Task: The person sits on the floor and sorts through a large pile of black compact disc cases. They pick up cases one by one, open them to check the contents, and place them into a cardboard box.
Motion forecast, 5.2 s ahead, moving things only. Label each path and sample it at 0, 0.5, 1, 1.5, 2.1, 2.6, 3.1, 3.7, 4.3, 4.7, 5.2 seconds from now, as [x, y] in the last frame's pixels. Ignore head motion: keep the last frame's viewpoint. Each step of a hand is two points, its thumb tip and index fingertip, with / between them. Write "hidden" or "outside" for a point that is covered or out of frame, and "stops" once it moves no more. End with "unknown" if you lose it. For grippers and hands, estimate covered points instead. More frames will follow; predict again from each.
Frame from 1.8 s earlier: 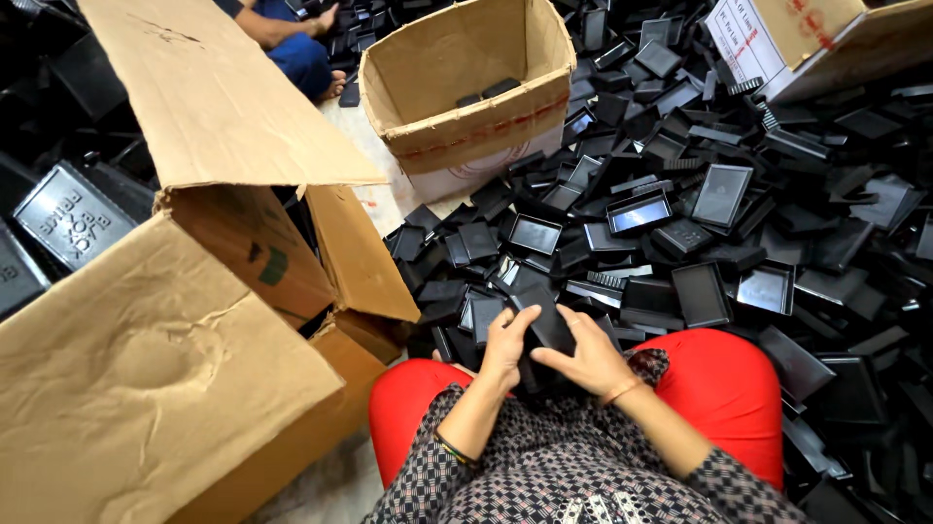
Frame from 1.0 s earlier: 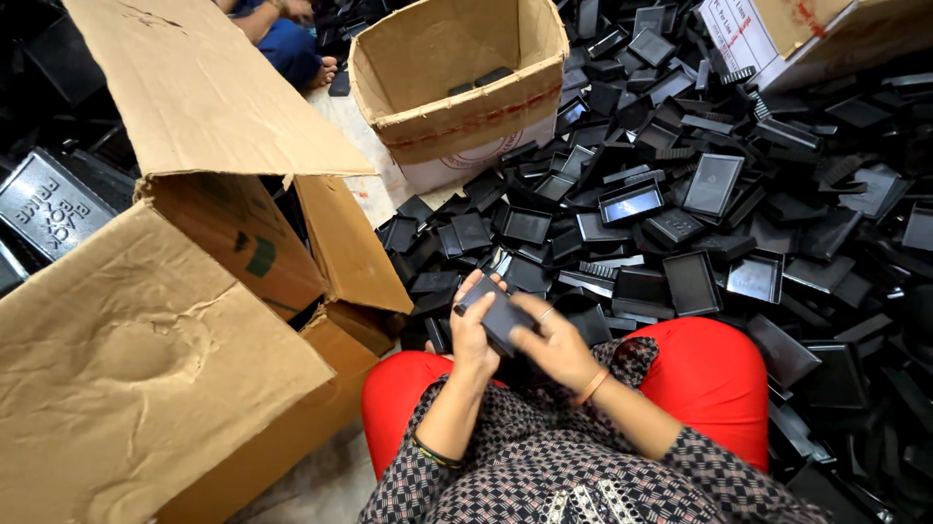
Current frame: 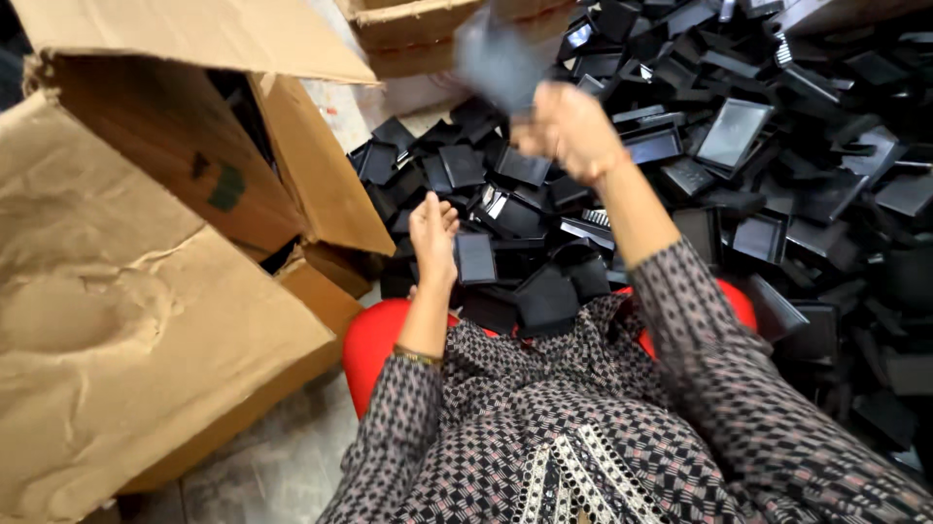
black plastic case half: hidden [524, 164] [441, 237] [504, 303] [499, 292] [497, 279] [498, 346] hidden hidden hidden hidden
black plastic case lid: hidden [510, 218] [493, 215] [534, 263] [502, 290] [499, 279] [498, 346] hidden hidden hidden hidden
black plastic case half: [475, 258] [475, 258] [475, 258] [475, 258] [475, 258] [475, 258] [475, 258] [450, 254] [468, 278] [451, 329] [530, 295]
black plastic case lid: hidden hidden hidden hidden hidden hidden hidden hidden hidden [536, 189] [531, 269]
left hand: [433, 203]/[440, 204] [432, 195]/[443, 199] [415, 207]/[407, 194] [501, 248]/[514, 260] [445, 234]/[496, 239] [496, 259]/[489, 229] [478, 308]/[475, 320] [420, 296]/[429, 294] [459, 256]/[439, 219] [436, 281]/[449, 285] [518, 243]/[529, 245]
right hand: [526, 143]/[535, 151] [515, 183]/[524, 178] [485, 229]/[492, 214] [553, 256]/[553, 229] [507, 323]/[511, 279] [520, 295]/[510, 280] [514, 354]/[507, 343] [445, 283]/[461, 235] [500, 266]/[494, 278] [543, 216]/[542, 210] [536, 307]/[546, 279]

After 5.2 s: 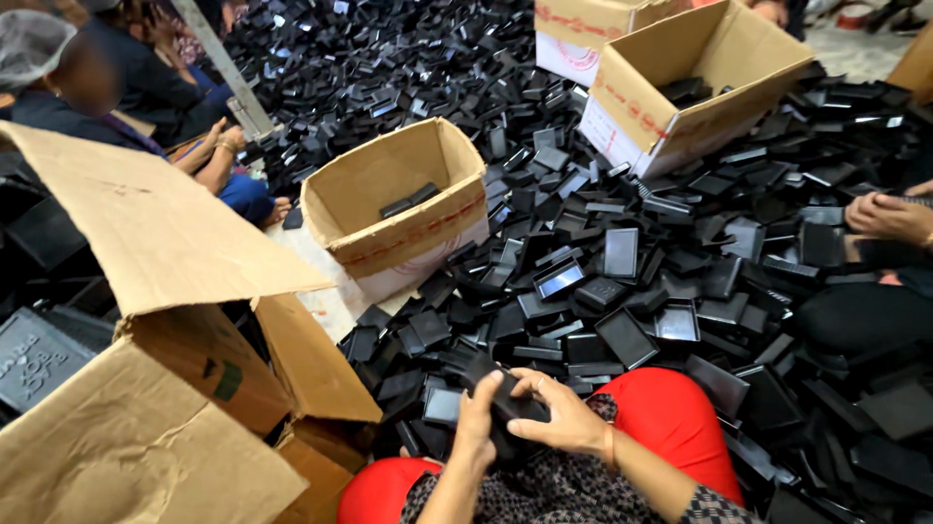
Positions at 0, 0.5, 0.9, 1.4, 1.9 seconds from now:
black plastic case half: [504, 415] [481, 402] [479, 399] [495, 402] [489, 437]
black plastic case lid: [504, 393] [482, 399] [477, 398] [494, 403] [492, 438]
left hand: [490, 373]/[503, 374] [436, 377]/[457, 364] [469, 378]/[455, 355] [462, 376]/[469, 385] [427, 461]/[435, 463]
right hand: [513, 425]/[516, 397] [485, 432]/[486, 394] [498, 415]/[495, 382] [519, 395]/[513, 373] [510, 422]/[510, 412]

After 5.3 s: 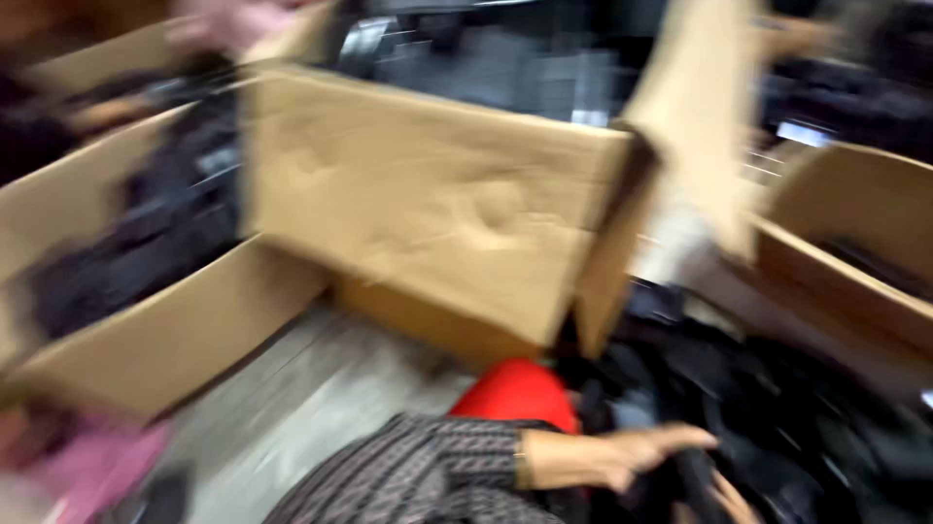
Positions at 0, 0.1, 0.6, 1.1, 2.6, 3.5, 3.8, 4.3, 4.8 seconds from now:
black ribbed plastic case: [694, 483] [679, 510] [677, 502] [662, 472] hidden hidden hidden hidden hidden
black plastic case half: hidden hidden hidden hidden outside [591, 451] [563, 438] [647, 505] [636, 453]
black plastic case lid: hidden hidden hidden hidden hidden hidden outside [710, 493] [642, 456]
left hand: [699, 442]/[708, 453] [691, 462]/[699, 467] [687, 433]/[710, 470] [661, 409]/[662, 436] [600, 479]/[604, 463] [618, 417]/[628, 422] [591, 406]/[594, 412] [692, 487]/[698, 488] [632, 371]/[665, 403]
right hand: [674, 514]/[660, 461] outside/[680, 516] [659, 513]/[699, 510] [642, 494]/[673, 490] outside outside outside outside [625, 485]/[663, 460]

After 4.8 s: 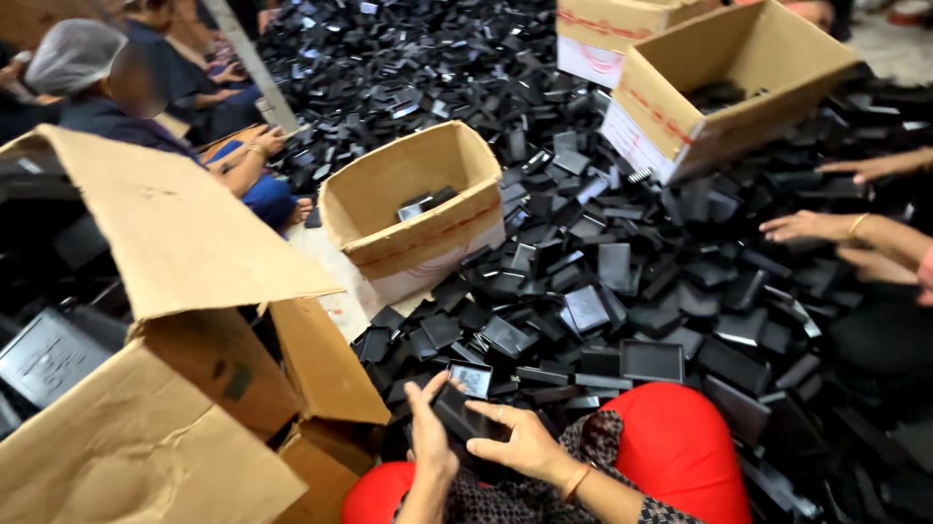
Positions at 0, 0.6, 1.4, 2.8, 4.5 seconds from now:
black plastic case half: [465, 421] [492, 407] [482, 408] [406, 235] hidden
black plastic case lid: [468, 416] [493, 405] [482, 408] [406, 235] hidden
left hand: [408, 390]/[444, 376] [430, 379]/[464, 364] [475, 393]/[458, 365] [397, 426]/[406, 419] [432, 521]/[387, 507]
right hand: [476, 444]/[473, 403] [495, 440]/[498, 393] [504, 426]/[498, 391] [435, 247]/[432, 263] unknown

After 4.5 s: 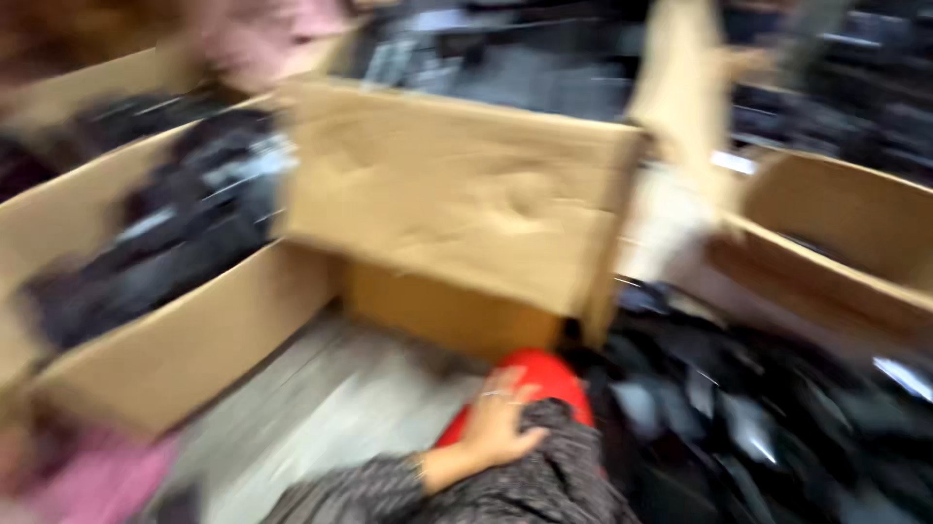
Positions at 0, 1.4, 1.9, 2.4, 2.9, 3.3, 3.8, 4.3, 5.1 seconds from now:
black plastic case half: hidden [766, 492] [645, 493] [629, 434] [661, 491] [665, 457] [671, 446] [738, 372] hidden
black ribbed plastic case lid: hidden hidden hidden [829, 492] [721, 470] [711, 444] [671, 446] [738, 372] hidden
left hand: [539, 433]/[530, 387] outside [668, 455]/[689, 464] [646, 395]/[649, 401] [703, 447]/[710, 469] [686, 395]/[713, 435] [668, 378]/[686, 418] [664, 359]/[669, 387] [664, 378]/[676, 400]

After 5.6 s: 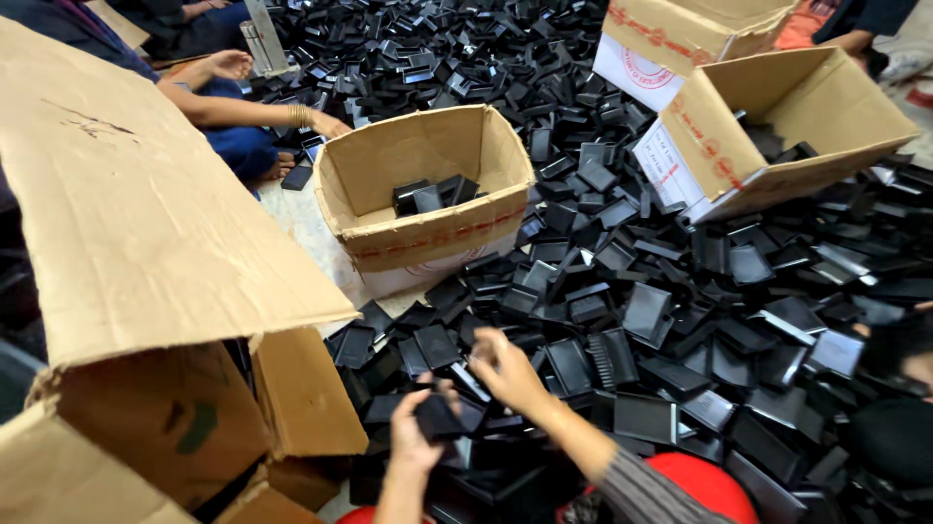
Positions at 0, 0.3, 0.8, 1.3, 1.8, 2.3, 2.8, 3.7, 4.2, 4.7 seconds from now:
black plastic case half: [436, 416] [439, 449] [489, 495] [476, 456] [495, 454] [502, 431] [474, 433] hidden hidden hidden
black plastic case lid: hidden [489, 366] [509, 411] [503, 445] [498, 452] [502, 431] [474, 433] hidden hidden hidden
black plastic case half: hidden hidden hidden hidden hidden hidden hidden [467, 384] [445, 417] [490, 443]
black plastic case lid: hidden hidden hidden hidden hidden hidden hidden [437, 348] [444, 350] [496, 407]
left hand: [425, 388]/[433, 374] [427, 408]/[429, 399] [480, 431]/[490, 428] [449, 409]/[478, 403] [491, 420]/[478, 402] [485, 424]/[474, 386] [438, 389]/[446, 397] [443, 377]/[433, 374] [428, 380]/[426, 385] [483, 389]/[491, 390]
right hand: [469, 376]/[471, 347] [489, 398]/[497, 364] [531, 424]/[536, 397] [506, 486]/[513, 426] [502, 503]/[508, 447] [523, 435]/[515, 417] [501, 438]/[502, 426] [472, 389]/[466, 377] [458, 328]/[453, 323] [496, 439]/[508, 379]

